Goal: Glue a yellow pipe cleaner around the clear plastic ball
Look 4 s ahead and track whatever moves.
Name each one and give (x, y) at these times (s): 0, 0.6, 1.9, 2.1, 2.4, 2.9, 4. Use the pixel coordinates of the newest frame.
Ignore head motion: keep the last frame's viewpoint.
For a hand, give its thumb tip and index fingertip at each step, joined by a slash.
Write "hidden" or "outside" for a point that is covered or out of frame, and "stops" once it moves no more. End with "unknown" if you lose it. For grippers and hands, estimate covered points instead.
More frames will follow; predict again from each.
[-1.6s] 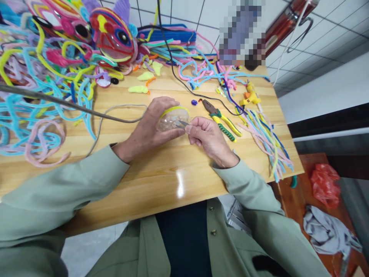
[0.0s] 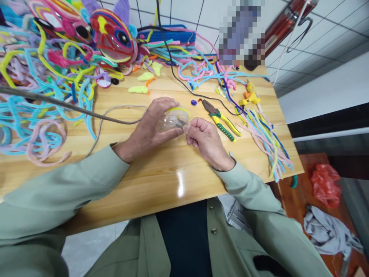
clear plastic ball with yellow pipe cleaner band: (175, 122) (174, 121) (174, 122) (174, 121) (170, 120) (168, 119) (164, 107)
small metal thread snips: (183, 125) (183, 125) (189, 122) (193, 119) (188, 124) (216, 110) (203, 115)
left hand: (182, 133)/(179, 107) (185, 134)/(179, 103) (185, 133)/(176, 103) (180, 129)/(177, 103) (183, 130)/(178, 110) (165, 108)/(163, 117) (177, 121)/(163, 83)
right hand: (178, 122)/(189, 133) (178, 124)/(190, 133) (185, 116)/(192, 129) (188, 114)/(196, 127) (184, 122)/(193, 132) (213, 109)/(211, 119) (191, 122)/(202, 127)

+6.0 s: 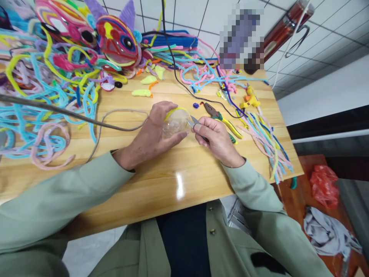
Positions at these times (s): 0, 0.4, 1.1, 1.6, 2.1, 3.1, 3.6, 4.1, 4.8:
small metal thread snips: (196, 124) (190, 130) (188, 130) (187, 129) (186, 130) (186, 131) (187, 130) (186, 132) (186, 133)
left hand: (186, 136)/(179, 107) (188, 138)/(179, 106) (186, 137)/(182, 109) (186, 138)/(180, 109) (185, 139)/(180, 111) (184, 137)/(180, 111) (189, 142)/(181, 110) (188, 141)/(184, 115) (187, 143)/(184, 110)
right hand: (189, 124)/(198, 134) (185, 132)/(195, 137) (184, 133)/(193, 138) stops

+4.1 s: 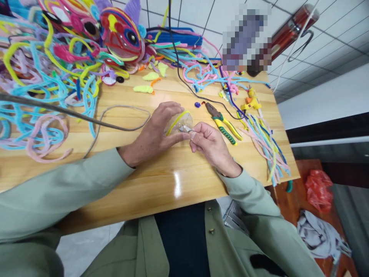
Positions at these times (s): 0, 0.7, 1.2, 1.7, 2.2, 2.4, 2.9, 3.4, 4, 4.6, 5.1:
small metal thread snips: (187, 130) (187, 132) (187, 131) (186, 132) (187, 131) (187, 130) (188, 131) (190, 129) (194, 126) (191, 131) (188, 130)
left hand: (189, 139)/(186, 113) (187, 142)/(186, 108) (187, 141)/(186, 112) (187, 140)/(182, 107) (187, 138)/(185, 110) (187, 138)/(186, 110) (187, 137)/(185, 112) (188, 144)/(183, 108) (187, 143)/(185, 108) (183, 118)/(176, 120) (158, 83)/(156, 86)

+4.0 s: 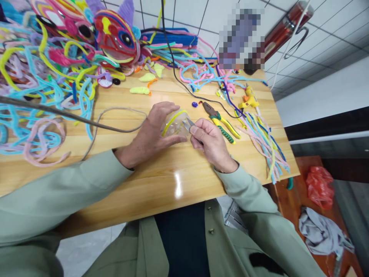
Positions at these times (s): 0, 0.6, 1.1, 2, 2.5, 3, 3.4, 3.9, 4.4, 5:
small metal thread snips: (190, 126) (188, 131) (185, 130) (190, 127) (185, 131) stops
left hand: (185, 143)/(181, 108) (178, 118)/(172, 121) (154, 84)/(152, 87) (185, 140)/(181, 106) (186, 139)/(183, 107) (183, 139)/(188, 109) (183, 135)/(187, 112) (181, 134)/(186, 113) (185, 143)/(186, 110) (182, 137)/(187, 112)
right hand: (185, 125)/(193, 134) (186, 132)/(191, 139) (183, 131)/(190, 137) (185, 126)/(193, 135) (183, 131)/(188, 135) stops

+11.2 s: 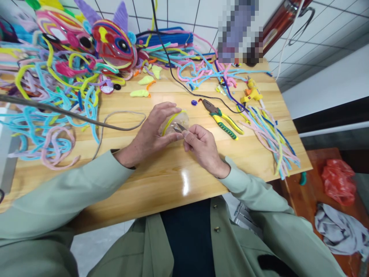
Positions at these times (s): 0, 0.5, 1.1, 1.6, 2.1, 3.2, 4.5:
small metal thread snips: (181, 129) (181, 128) (181, 129) (182, 128) (193, 124) (188, 128) (204, 116)
left hand: (183, 138)/(182, 111) (183, 137)/(181, 108) (183, 137)/(181, 110) (184, 136)/(181, 110) (182, 134)/(179, 114) (166, 106)/(164, 116) (167, 113)/(161, 115)
right hand: (179, 128)/(186, 139) (179, 126)/(188, 138) (179, 128)/(186, 139) (180, 127)/(187, 139) (193, 121)/(197, 133) (186, 129)/(191, 137) (205, 114)/(206, 125)

